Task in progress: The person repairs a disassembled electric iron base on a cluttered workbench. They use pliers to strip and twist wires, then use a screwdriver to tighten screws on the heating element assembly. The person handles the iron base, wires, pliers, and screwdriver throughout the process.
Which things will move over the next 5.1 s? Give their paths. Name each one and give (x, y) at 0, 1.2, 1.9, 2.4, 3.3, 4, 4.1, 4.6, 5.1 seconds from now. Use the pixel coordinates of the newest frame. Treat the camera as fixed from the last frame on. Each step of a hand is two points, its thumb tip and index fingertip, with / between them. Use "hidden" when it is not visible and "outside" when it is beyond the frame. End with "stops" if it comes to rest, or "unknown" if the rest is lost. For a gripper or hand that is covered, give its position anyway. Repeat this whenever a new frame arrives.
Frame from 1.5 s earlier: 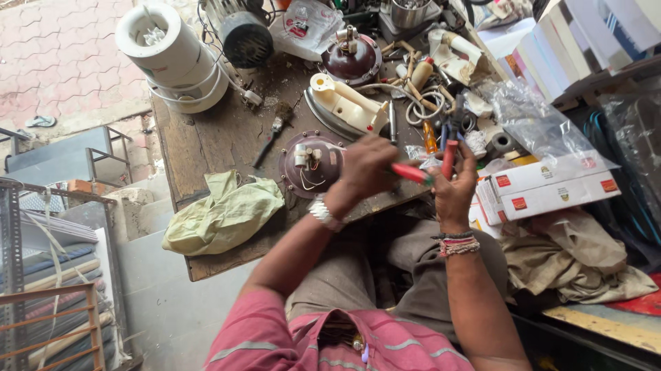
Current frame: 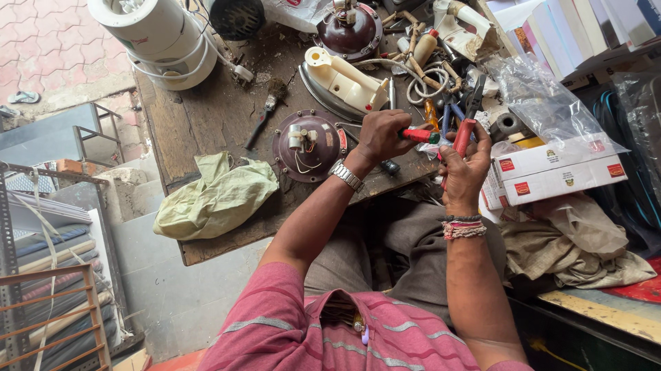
red-handled pliers: (467, 126) (484, 122) (500, 120) (423, 144) (420, 126) stops
small red and green screwdriver: (413, 134) (421, 106) (427, 104) (385, 164) (451, 120) (402, 87) stops
black-handled screwdriver: (380, 160) (380, 160) (380, 160) (380, 160) (380, 160) (384, 125) (403, 110) (398, 103) (397, 100)
round maroon motor housing with wires: (308, 147) (308, 147) (308, 147) (308, 147) (308, 147) (315, 143) (318, 141) (346, 148) (348, 151)
left hand: (427, 133)/(398, 133) (433, 106)/(416, 112) (429, 109)/(416, 110) (385, 177)/(377, 168) (356, 141)/(356, 131) (284, 127)/(283, 116) (287, 125)/(286, 115) (315, 129)/(315, 120) (320, 130)/(318, 123)
right hand: (442, 146)/(471, 121) (460, 149)/(492, 125) (459, 145)/(481, 122) (420, 172)/(439, 141) (456, 141)/(463, 128) (399, 141)/(410, 123) (401, 120)/(417, 103) (393, 123)/(412, 90) (396, 121)/(422, 93)

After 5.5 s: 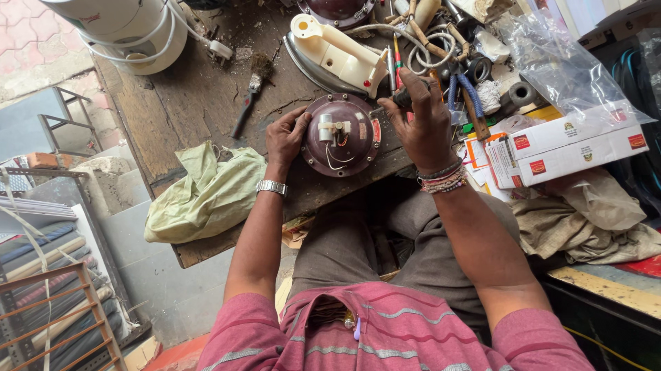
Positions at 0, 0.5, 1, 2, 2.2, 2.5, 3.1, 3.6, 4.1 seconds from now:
black-handled screwdriver: (393, 102) (391, 98) (387, 97) (378, 89) (374, 89) (370, 79) (368, 77) (372, 80) (364, 87)
right hand: (380, 102)/(405, 71) (373, 101)/(403, 60) (371, 101)/(400, 59) (391, 38)/(390, 52) (393, 44)/(389, 58) (381, 40)/(375, 48) (366, 45)/(369, 58) (386, 36)/(383, 50) (366, 73)/(384, 53)

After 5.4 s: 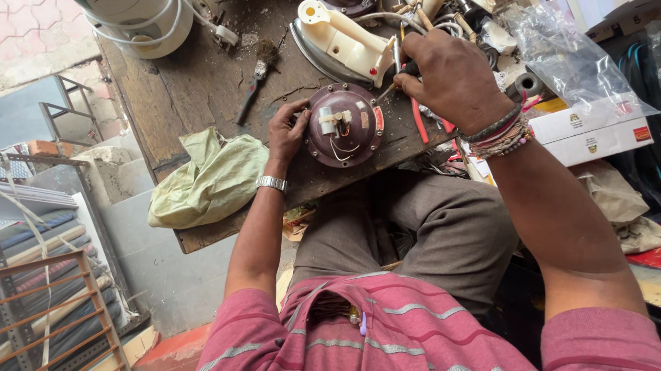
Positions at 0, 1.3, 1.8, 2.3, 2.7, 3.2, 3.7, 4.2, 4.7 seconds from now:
black-handled screwdriver: (398, 82) (380, 80) (372, 81) (370, 86) (397, 89) (392, 122) (392, 139) stops
pale green cloth: (209, 180) (200, 180) (173, 110) (185, 113) (185, 113) (186, 124) (181, 114) (180, 107) (180, 107)
left hand: (308, 113)/(305, 103) (245, 157)/(243, 157) (253, 87)/(251, 89) (279, 93)/(280, 96) (279, 99)/(279, 105) (253, 163)/(242, 167) (238, 128)/(234, 129) (255, 156)/(245, 160) (246, 163)/(241, 165)
right hand: (396, 82)/(410, 56) (368, 77)/(365, 55) (363, 78)/(388, 34) (370, 62)/(381, 43) (403, 103)/(413, 86) (389, 147)/(394, 137) (362, 102)/(362, 99) stops

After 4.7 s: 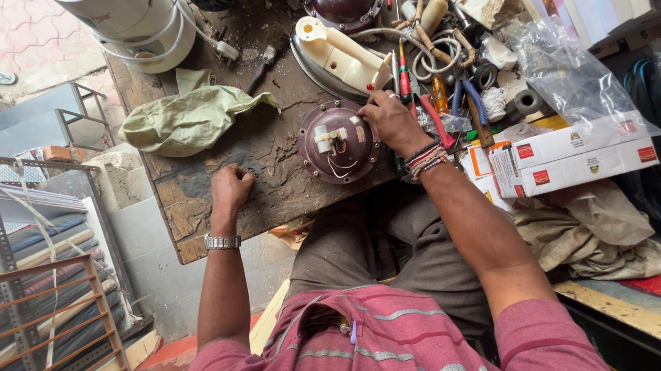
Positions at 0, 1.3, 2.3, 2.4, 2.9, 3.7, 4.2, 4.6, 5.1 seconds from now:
black-handled screwdriver: (401, 162) (401, 162) (401, 162) (401, 162) (401, 162) (395, 143) (401, 197) (396, 196) (395, 194)
left hand: (250, 175)/(244, 176) (295, 143)/(303, 139) (232, 182)/(233, 179) (234, 183)/(235, 179) (316, 175)/(288, 151) (338, 158)/(347, 114) (330, 159)/(351, 128) stops
right hand: (367, 118)/(361, 113) (343, 130)/(341, 122) (385, 131)/(382, 121) (386, 131)/(384, 121) (383, 145)/(383, 129) (393, 159)/(400, 125) (404, 198)/(409, 180) (396, 196)/(398, 179) (401, 190)/(394, 183)

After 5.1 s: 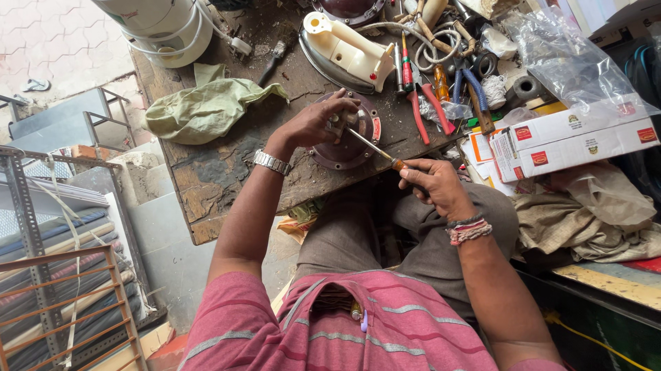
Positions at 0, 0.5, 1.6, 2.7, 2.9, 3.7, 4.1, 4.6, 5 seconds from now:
black-handled screwdriver: (395, 162) (390, 162) (385, 125) stops
orange-handled screwdriver: (439, 71) (439, 71) (439, 71) (387, 121) (382, 127) (371, 127) stops
round maroon motor housing with wires: (342, 131) (341, 131) (314, 119) stops
left hand: (335, 144)/(357, 113) (335, 145)/(360, 113) (328, 120)/(308, 92) (309, 121)/(309, 85) (300, 116)/(302, 81) stops
right hand: (405, 172)/(399, 166) (404, 165)/(396, 169) (401, 138)/(404, 129) (399, 136)/(402, 121) (392, 140)/(397, 127) (381, 138)/(385, 127) stops

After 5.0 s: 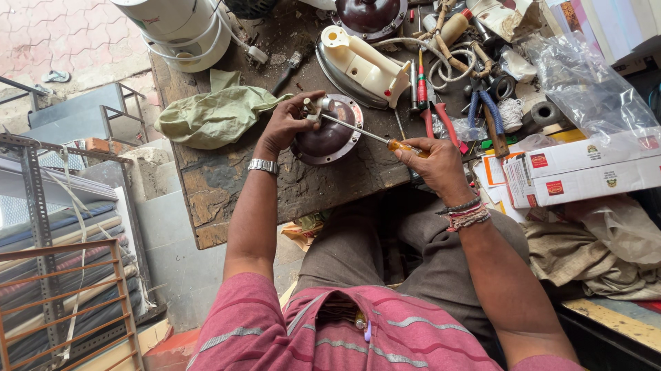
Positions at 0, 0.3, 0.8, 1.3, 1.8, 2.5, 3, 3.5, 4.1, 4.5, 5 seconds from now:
orange-handled screwdriver: (389, 143) (388, 142) (390, 144) (402, 123) (404, 128) (404, 120) (406, 123) (407, 115) (406, 123) (413, 117) (424, 111)
round maroon motor housing with wires: (326, 130) (327, 129) (328, 130) (331, 131) (332, 134) (332, 133) (333, 134) (331, 132) (334, 133) (341, 129) (347, 129)
left hand: (318, 130)/(322, 92) (318, 130)/(323, 93) (319, 130)/(324, 93) (333, 137)/(327, 100) (336, 141)/(330, 103) (335, 139)/(328, 102) (334, 140)/(326, 103) (334, 139)/(326, 103) (336, 139)/(327, 102) (344, 134)/(333, 98) (351, 135)/(342, 97)
right hand: (398, 153)/(401, 143) (398, 153)/(401, 143) (398, 155)/(401, 144) (440, 105)/(434, 123) (440, 107)/(430, 118) (441, 112)/(434, 114) (435, 103)/(427, 110) (448, 106)/(441, 98) (437, 111)/(436, 105) (444, 99)/(435, 109) (464, 109)/(460, 97)

